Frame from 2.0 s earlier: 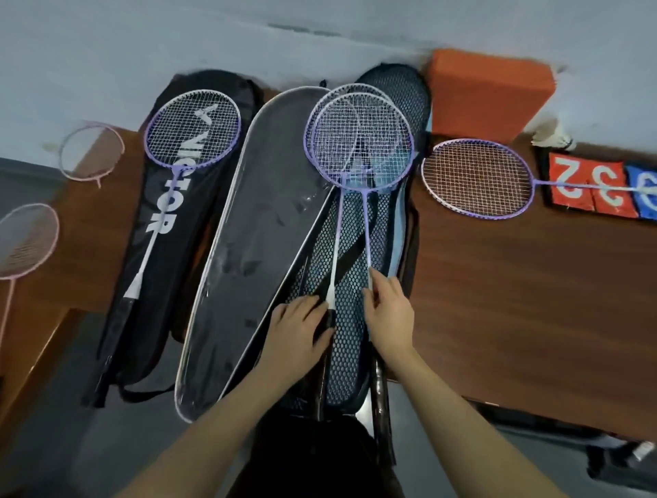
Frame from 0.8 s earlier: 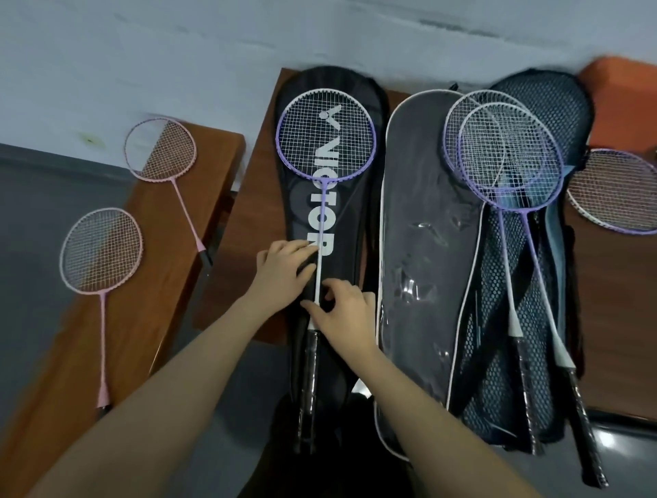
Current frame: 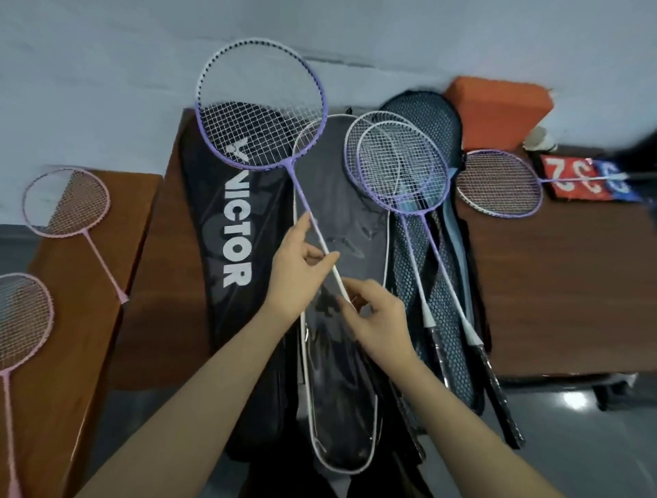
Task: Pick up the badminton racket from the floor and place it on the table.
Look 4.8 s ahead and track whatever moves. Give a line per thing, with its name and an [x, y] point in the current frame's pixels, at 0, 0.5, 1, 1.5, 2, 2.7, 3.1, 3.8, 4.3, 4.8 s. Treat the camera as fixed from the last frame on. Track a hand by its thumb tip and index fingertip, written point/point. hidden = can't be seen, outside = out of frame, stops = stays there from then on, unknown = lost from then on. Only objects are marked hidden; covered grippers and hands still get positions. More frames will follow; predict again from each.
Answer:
purple and white badminton racket: [318, 234] [450, 258] [447, 264] stops
purple and white badminton racket: [575, 179] [575, 179] [575, 179] [560, 198] [569, 213] [587, 256] [620, 275] [535, 282] [442, 253] [450, 259]
left hand: [335, 251]/[308, 206] [456, 260]/[444, 232] [464, 259]/[440, 245] [491, 245]/[478, 230] [485, 242]/[481, 242] [492, 254]/[475, 237] [522, 247]/[506, 220] [492, 220]/[459, 193] [401, 191]/[380, 165] [404, 195]/[392, 179]
right hand: [341, 299]/[335, 279] [517, 246]/[512, 239] [511, 223]/[514, 211] [511, 234]/[513, 236] [529, 226]/[522, 222] [555, 241]/[555, 238] [596, 242]/[588, 246] [520, 233]/[519, 239] [426, 211]/[429, 214] [447, 217]/[447, 209]

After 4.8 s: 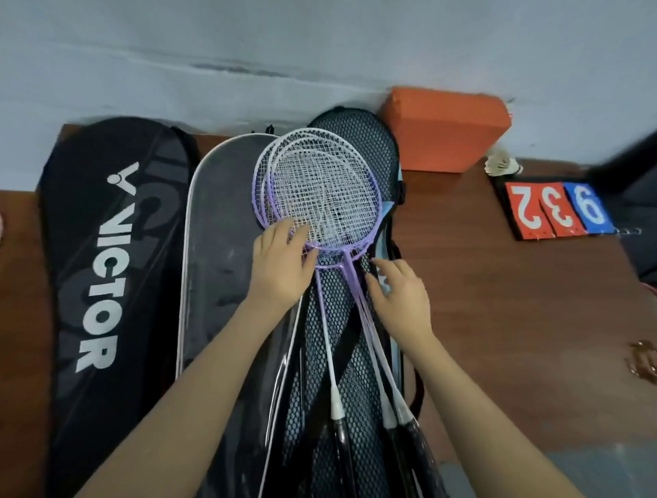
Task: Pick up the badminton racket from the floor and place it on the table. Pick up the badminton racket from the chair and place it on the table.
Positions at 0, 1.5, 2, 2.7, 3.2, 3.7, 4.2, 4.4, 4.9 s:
orange and blue badminton racket: [644, 338] [644, 338] [644, 338] [644, 350] outside outside outside outside outside
left hand: [314, 248]/[304, 224] outside/[645, 477] outside [626, 388]/[629, 369] outside outside outside outside outside
right hand: [370, 273]/[372, 260] outside outside outside outside outside outside outside outside

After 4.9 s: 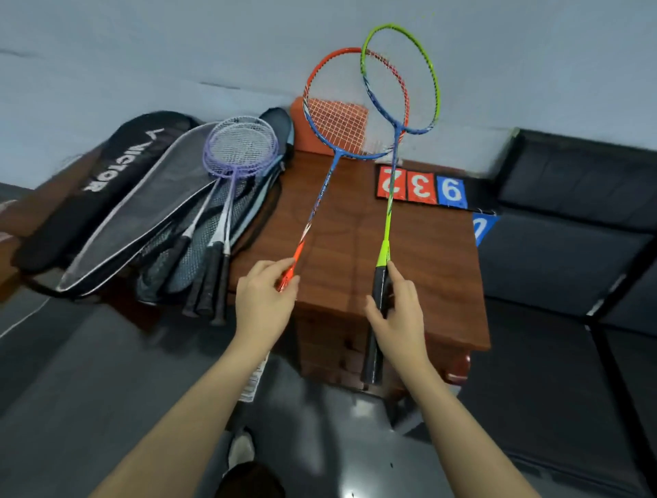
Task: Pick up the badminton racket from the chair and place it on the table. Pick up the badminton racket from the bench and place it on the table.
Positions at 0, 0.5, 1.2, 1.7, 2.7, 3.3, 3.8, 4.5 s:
orange and blue badminton racket: [320, 200] [206, 175] [226, 189] stops
green and blue badminton racket: [393, 180] [270, 143] [251, 157] [238, 188] stops
left hand: [297, 278]/[296, 258] [184, 218]/[184, 204] [215, 219]/[216, 206] [211, 223]/[218, 207] [96, 223]/[105, 216] outside outside outside
right hand: [367, 295]/[388, 257] [244, 229]/[256, 195] [229, 218]/[243, 197] [216, 233]/[230, 214] [151, 230]/[159, 226] outside outside [22, 229]/[30, 226]

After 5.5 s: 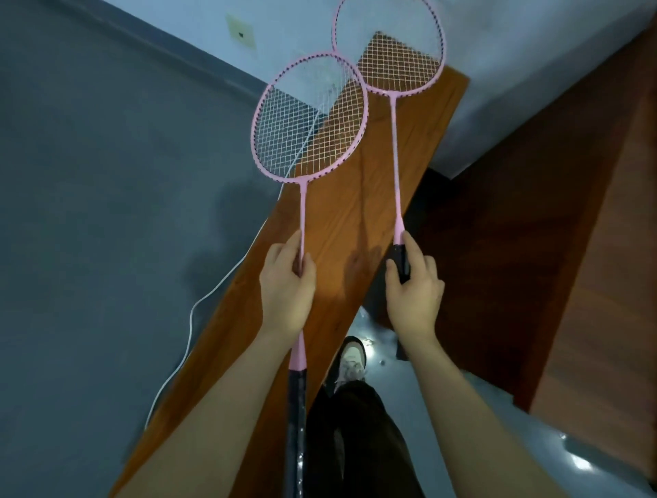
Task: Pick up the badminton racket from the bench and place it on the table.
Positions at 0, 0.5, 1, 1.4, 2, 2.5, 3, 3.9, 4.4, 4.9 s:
pink badminton racket: [302, 252] [380, 253] hidden hidden outside outside outside outside outside outside
pink badminton racket: [396, 154] [609, 56] hidden hidden outside outside outside outside stops
left hand: [305, 250]/[298, 226] [399, 279]/[395, 226] unknown
right hand: [391, 261]/[407, 232] [538, 372]/[608, 312] unknown

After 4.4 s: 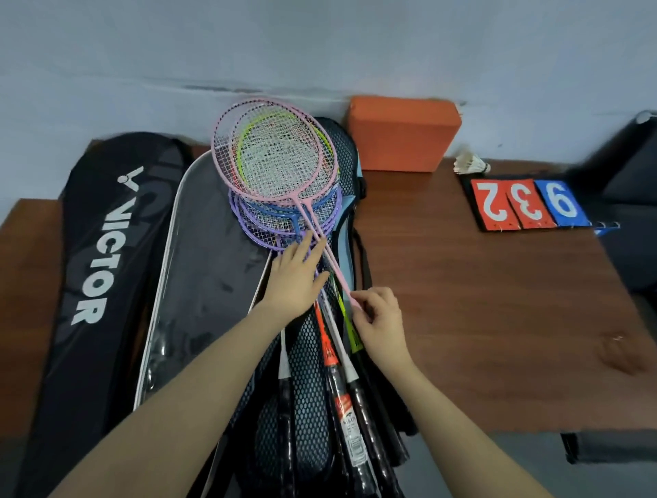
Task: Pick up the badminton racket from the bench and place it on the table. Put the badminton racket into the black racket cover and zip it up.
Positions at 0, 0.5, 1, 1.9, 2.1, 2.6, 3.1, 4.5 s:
black Victor racket cover: [92, 308] [92, 308] [92, 308] [58, 317] [45, 315] [80, 301] [98, 295] [203, 304]
left hand: [327, 269]/[323, 235] [240, 307]/[233, 289] [124, 358]/[102, 333] [13, 359]/[11, 332] [2, 363]/[0, 334] [40, 315]/[40, 286] outside [201, 286]/[201, 260]
right hand: [353, 305]/[348, 296] [296, 301]/[289, 285] [141, 330]/[141, 314] [76, 330]/[94, 298] [53, 321]/[52, 290] [73, 306]/[48, 284] [109, 289]/[99, 266] [332, 273]/[328, 256]

